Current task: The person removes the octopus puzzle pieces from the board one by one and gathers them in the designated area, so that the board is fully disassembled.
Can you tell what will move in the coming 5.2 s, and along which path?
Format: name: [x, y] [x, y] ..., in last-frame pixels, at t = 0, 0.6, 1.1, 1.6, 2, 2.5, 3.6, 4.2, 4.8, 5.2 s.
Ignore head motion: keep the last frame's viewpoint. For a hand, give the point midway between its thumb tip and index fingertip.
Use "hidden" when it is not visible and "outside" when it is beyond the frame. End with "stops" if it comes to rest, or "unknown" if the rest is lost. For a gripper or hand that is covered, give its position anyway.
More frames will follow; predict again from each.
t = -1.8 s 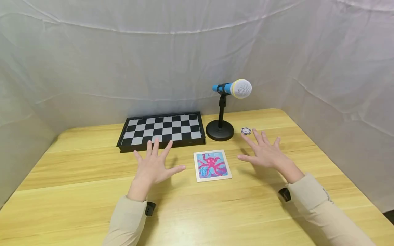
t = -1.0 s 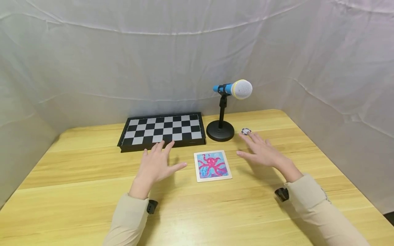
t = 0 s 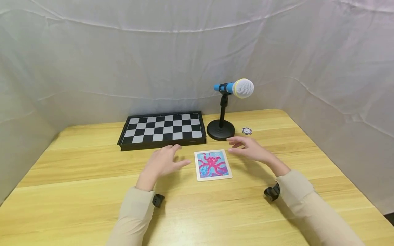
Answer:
left hand: [187, 154] [193, 155] [200, 155] [201, 156] [200, 158] [200, 160] [200, 159] [200, 156] [201, 152] [201, 151]
right hand: [229, 145] [220, 154] [216, 157] [215, 158] stops

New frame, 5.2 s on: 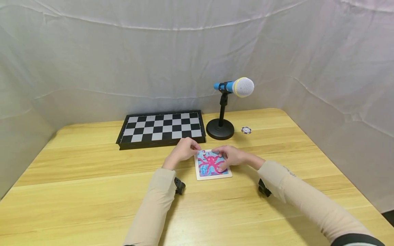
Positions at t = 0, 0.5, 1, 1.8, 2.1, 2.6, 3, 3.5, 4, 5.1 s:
light blue corner puzzle piece with pink tips: [201, 154] [201, 153] [194, 153] [176, 153] [169, 154] [164, 155] [161, 155] [160, 155] [160, 156] hidden
left hand: [201, 151] [199, 150] [194, 148] [175, 149] [168, 150] [163, 151] [160, 152] [158, 152] [162, 149] [188, 148]

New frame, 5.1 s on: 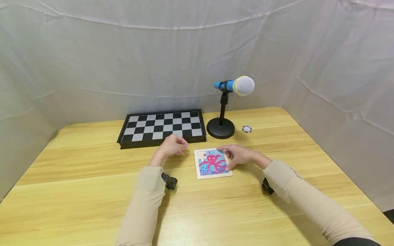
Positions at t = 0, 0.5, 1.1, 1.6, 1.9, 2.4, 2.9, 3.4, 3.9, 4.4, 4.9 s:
puzzle piece with pink octopus head: [211, 154] [211, 154] [211, 154] [211, 154] [211, 154] [211, 154] [210, 153] [210, 153] [210, 153] [209, 151] [201, 151]
left hand: [189, 147] [201, 151] [205, 155] [205, 155] [205, 154] [205, 154] [206, 154] [206, 154] [206, 154] [204, 152] [197, 152]

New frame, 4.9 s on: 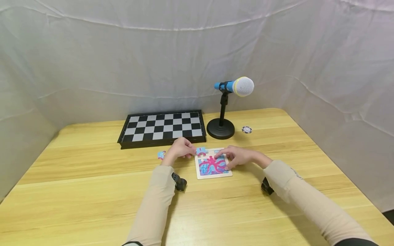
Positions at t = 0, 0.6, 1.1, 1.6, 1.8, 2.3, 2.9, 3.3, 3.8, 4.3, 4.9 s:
puzzle piece with pink octopus head: [201, 151] [194, 151] [184, 151] [177, 151] stops
left hand: [197, 152] [189, 152] [179, 153] [171, 153] [170, 153] [168, 152] [173, 149] [183, 150] [193, 150] [205, 151] [214, 154]

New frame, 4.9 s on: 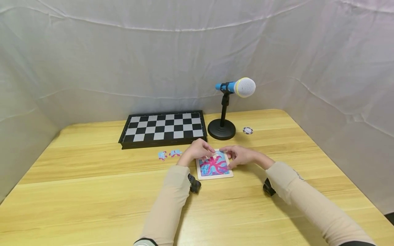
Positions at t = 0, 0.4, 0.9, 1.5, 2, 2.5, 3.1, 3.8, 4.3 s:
blue corner puzzle piece with pink curl: [220, 154] [220, 154] [220, 154] [220, 153] [220, 152] [220, 152] [216, 152] [205, 150] [194, 149]
left hand: [215, 154] [216, 156] [217, 157] [216, 157] [218, 156] [219, 155] [215, 153] [204, 151] [192, 151]

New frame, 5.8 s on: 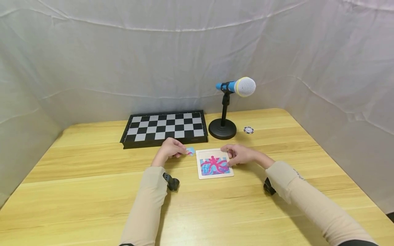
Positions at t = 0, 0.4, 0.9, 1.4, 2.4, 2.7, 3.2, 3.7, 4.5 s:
left hand: [188, 151] [195, 152] [201, 158] [203, 160] [203, 161] [202, 161] [202, 160] [202, 160] [199, 157]
right hand: [225, 157] [225, 159] [222, 159] [219, 161] stops

